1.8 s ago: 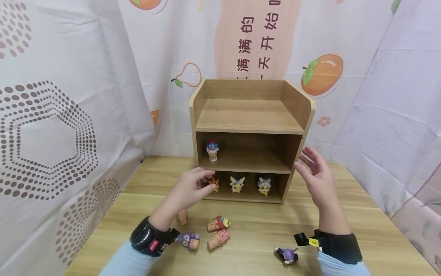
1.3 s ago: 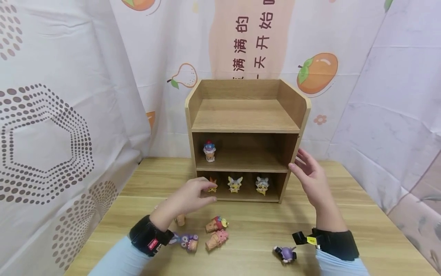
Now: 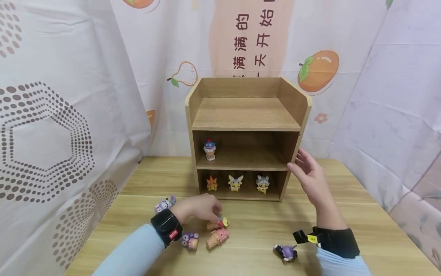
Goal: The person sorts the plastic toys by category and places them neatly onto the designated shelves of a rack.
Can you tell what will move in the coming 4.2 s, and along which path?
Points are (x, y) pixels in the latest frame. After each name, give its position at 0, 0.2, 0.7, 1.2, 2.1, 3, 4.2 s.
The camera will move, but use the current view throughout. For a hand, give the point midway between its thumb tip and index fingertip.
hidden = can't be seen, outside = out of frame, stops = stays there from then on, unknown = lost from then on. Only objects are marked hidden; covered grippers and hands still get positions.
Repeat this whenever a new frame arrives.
yellow and red alien ice-cream cone toy: (219, 223) (221, 225) (221, 224) (221, 222) (226, 203) (228, 168) (233, 150)
left hand: (224, 220) (224, 223) (225, 229) (220, 229) (230, 209) (234, 170) (239, 151)

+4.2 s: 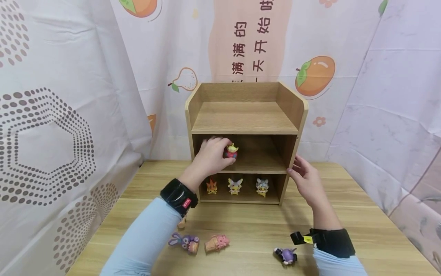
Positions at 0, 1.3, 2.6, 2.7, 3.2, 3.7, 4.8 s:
left hand: (238, 153) (232, 153) (232, 151) (232, 150) (235, 152) (237, 166) (228, 217)

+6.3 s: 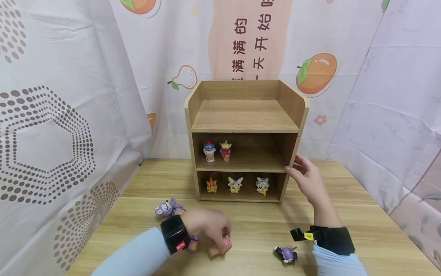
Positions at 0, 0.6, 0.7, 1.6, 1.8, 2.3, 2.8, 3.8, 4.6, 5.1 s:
pink pig ice-cream cone toy: (220, 246) (222, 241) (222, 241) (230, 219) (233, 213) (237, 200) (237, 184) (240, 160) (243, 153) (243, 150)
left hand: (228, 249) (226, 249) (226, 249) (235, 225) (237, 218) (243, 203) (245, 186) (247, 161) (250, 153) (250, 150)

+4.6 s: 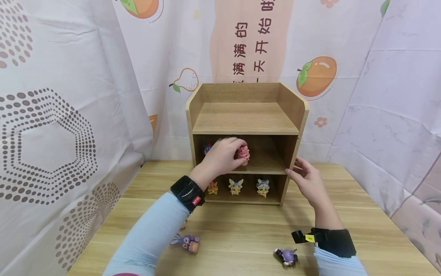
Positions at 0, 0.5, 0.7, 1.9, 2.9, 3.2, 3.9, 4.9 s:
left hand: (251, 154) (250, 152) (249, 152) (253, 153) (254, 150) (253, 149) (244, 161) (218, 180)

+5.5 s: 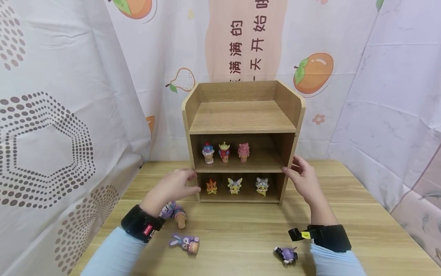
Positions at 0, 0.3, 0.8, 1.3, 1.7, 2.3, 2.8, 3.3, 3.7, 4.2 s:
blue and pink ice-cream cone toy: (179, 217) (179, 217) (179, 217) (179, 217) (182, 218) (184, 218) (185, 218) (185, 216) (186, 214) (188, 210)
left hand: (201, 185) (197, 188) (190, 199) (182, 214) (183, 217) (185, 219) (187, 220) (191, 218) (192, 216) (195, 212)

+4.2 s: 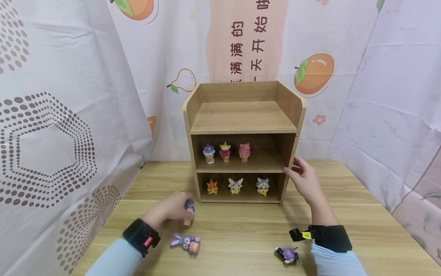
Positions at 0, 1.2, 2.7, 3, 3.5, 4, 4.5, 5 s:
blue and pink ice-cream cone toy: (189, 210) (203, 203) (231, 183) (237, 178) (246, 167) (257, 163) (267, 156) (268, 150)
left hand: (196, 212) (211, 204) (240, 183) (246, 178) (255, 168) (266, 162) (274, 154) (276, 148)

